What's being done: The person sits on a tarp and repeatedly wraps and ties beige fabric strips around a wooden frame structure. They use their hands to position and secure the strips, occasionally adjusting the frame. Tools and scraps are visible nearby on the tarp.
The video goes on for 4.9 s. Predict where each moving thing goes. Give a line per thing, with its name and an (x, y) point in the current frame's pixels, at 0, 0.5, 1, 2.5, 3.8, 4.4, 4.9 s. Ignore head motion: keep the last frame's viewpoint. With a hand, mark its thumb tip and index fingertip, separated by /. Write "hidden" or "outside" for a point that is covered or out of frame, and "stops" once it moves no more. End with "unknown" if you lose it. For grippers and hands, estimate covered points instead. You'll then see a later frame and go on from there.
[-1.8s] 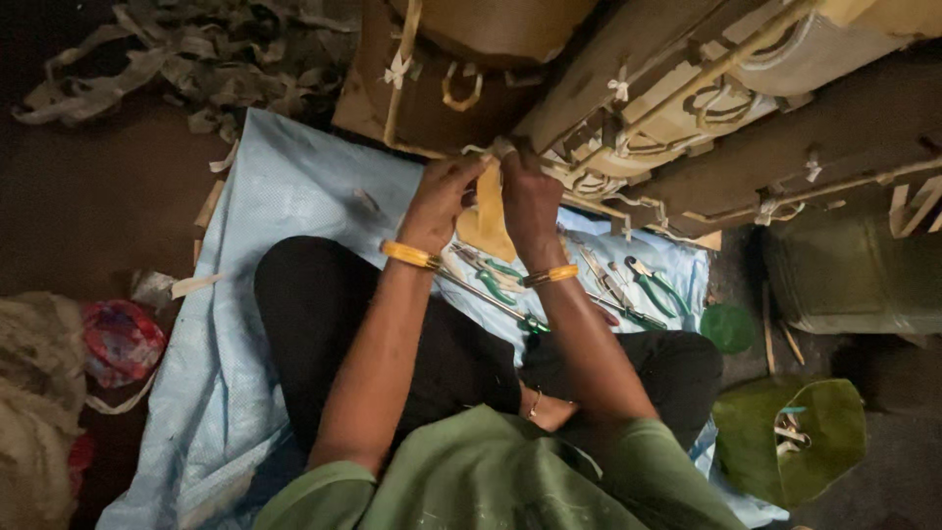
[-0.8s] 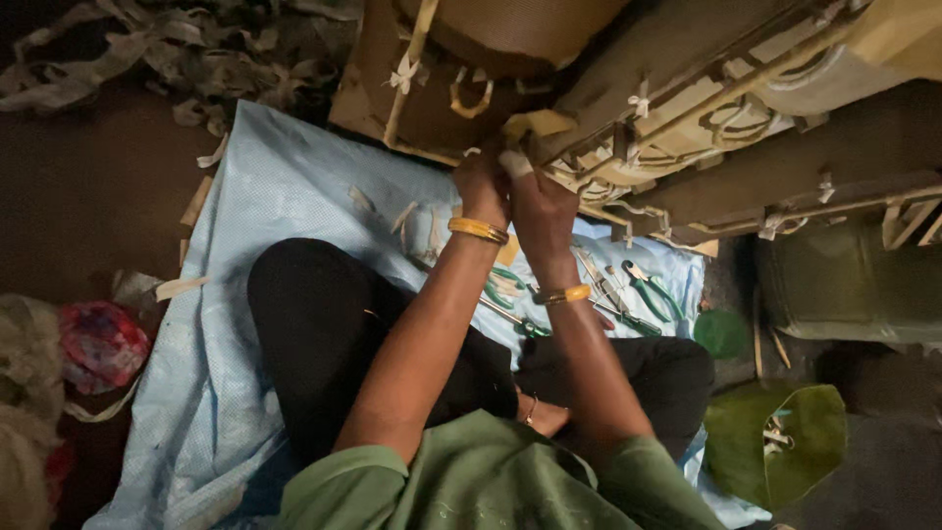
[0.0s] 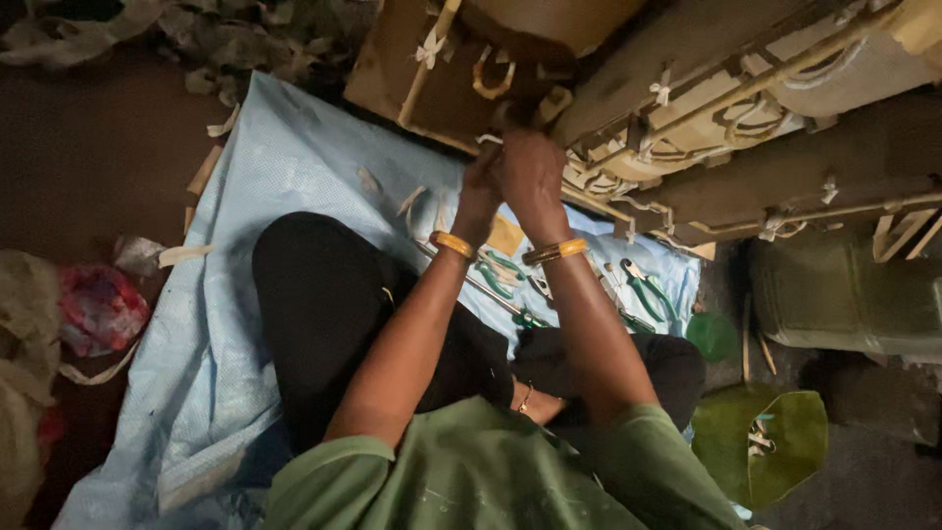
short beige fabric strip: (552, 105) hidden hidden (469, 142) hidden (482, 162) (504, 129)
left hand: (506, 163)/(514, 153) (497, 162)/(501, 152) (494, 166)/(488, 162) (466, 118)/(465, 147) (482, 140)/(487, 139) (477, 147)/(485, 153) (496, 167)/(498, 145)
right hand: (502, 155)/(510, 144) (502, 152)/(509, 144) (506, 151)/(503, 131) (502, 141)/(504, 135) (498, 139)/(491, 121) (500, 165)/(490, 165) (537, 179)/(532, 149)

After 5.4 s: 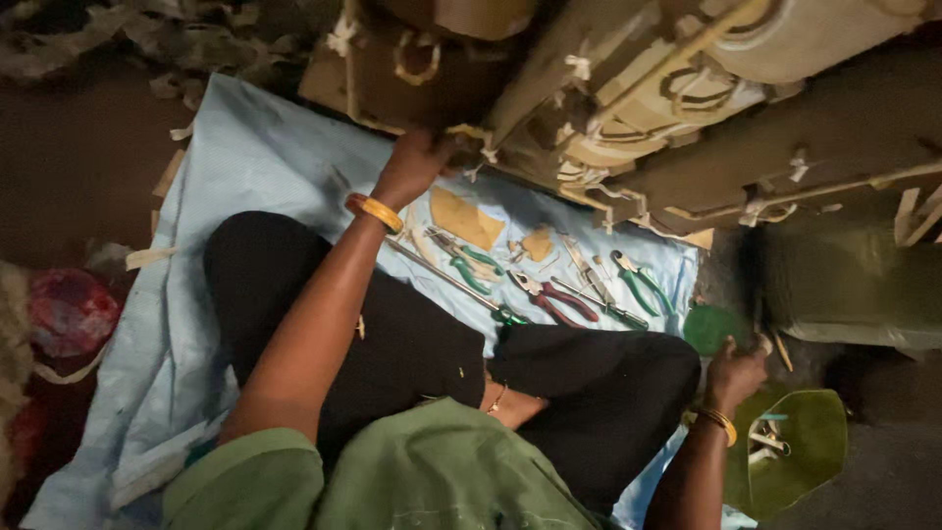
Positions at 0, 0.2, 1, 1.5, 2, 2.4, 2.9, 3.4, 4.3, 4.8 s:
short beige fabric strip: (467, 132) (462, 135) (462, 149) (469, 159) (471, 141) (465, 138) (465, 132) (466, 127) hidden hidden
left hand: (463, 145)/(453, 154) (463, 145)/(459, 132) (446, 133)/(442, 169) (457, 138)/(449, 163) (467, 137)/(466, 133) (462, 126)/(465, 127) (426, 142)/(421, 128) (448, 136)/(444, 130) (457, 164)/(458, 162) (478, 171)/(471, 169)
right hand: (727, 332)/(757, 332) (712, 329)/(761, 331) (693, 333)/(722, 312) (574, 258)/(605, 232) (461, 177)/(424, 163) (449, 178)/(419, 170) (437, 134)/(423, 109) (458, 150)/(449, 137) (475, 187)/(486, 156) (478, 213)/(480, 190)

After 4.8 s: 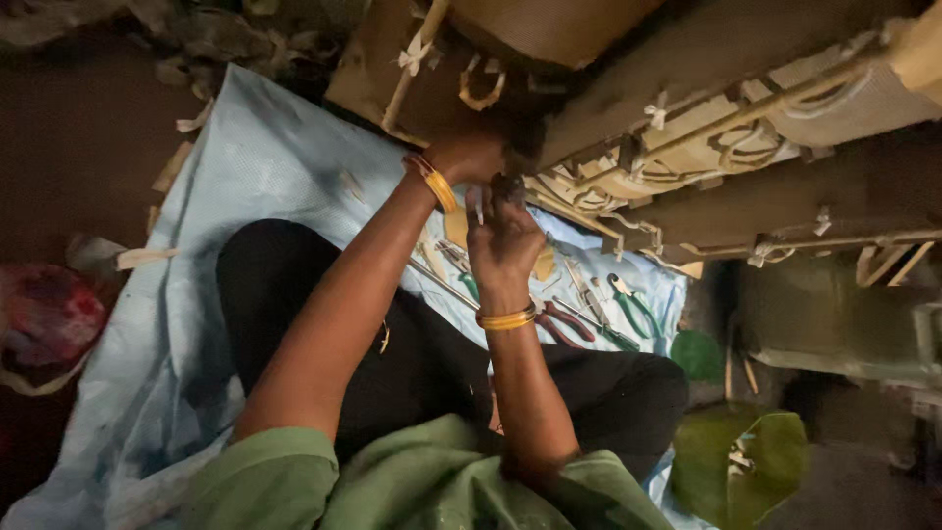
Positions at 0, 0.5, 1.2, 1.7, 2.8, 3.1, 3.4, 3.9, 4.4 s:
long beige fabric strip: (920, 62) (920, 62) (920, 62) (920, 62) (594, 390) (619, 377) (618, 379) (628, 395) (647, 411)
beige fabric strip offcut: hidden hidden hidden hidden hidden hidden hidden (354, 226) (393, 228)
left hand: (504, 165)/(496, 163) (490, 168)/(483, 162) (503, 160)/(484, 153) (454, 133)/(443, 133) (527, 343)/(527, 329) (549, 326)/(535, 314) (549, 320)/(530, 308) (544, 295)/(561, 250) (600, 378)/(600, 367)
right hand: (508, 206)/(512, 183) (536, 215)/(534, 181) (532, 282)/(538, 248) (621, 255)/(643, 227) (653, 430)/(652, 413) (692, 433)/(687, 422) (699, 435)/(687, 427) (711, 461)/(705, 453) (716, 464)/(707, 455)

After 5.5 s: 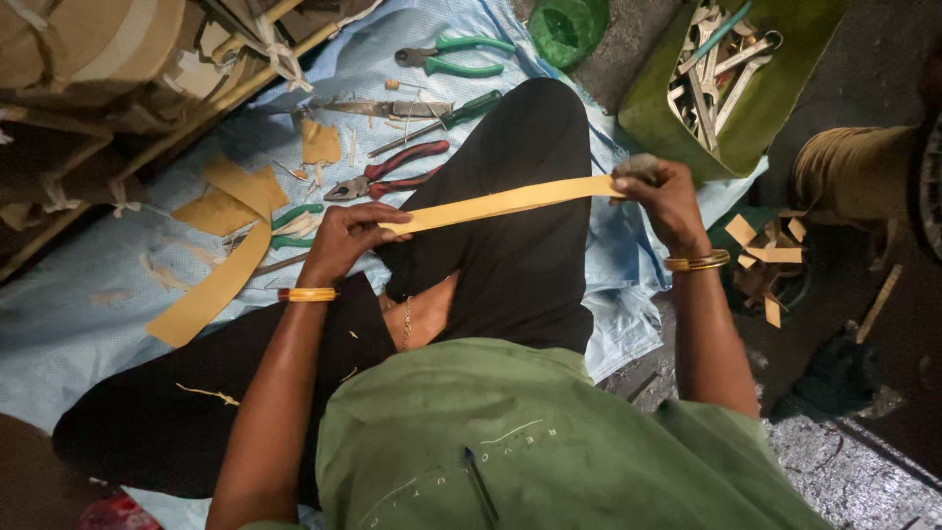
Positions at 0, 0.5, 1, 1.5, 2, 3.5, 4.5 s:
long beige fabric strip: (500, 202) (545, 183) (288, 252) (195, 355) outside (353, 209) (361, 157)
left hand: (391, 231)/(400, 216) (466, 191)/(470, 184) (268, 341)/(273, 323) (200, 413)/(224, 384) outside/(9, 449) (299, 110)/(275, 59) (292, 87)/(270, 30)
right hand: (622, 181)/(621, 170) (627, 176)/(632, 167) (560, 60)/(569, 9) (527, 85)/(512, 25) (519, 82)/(506, 42) (339, 97)/(340, 103) (311, 85)/(305, 92)

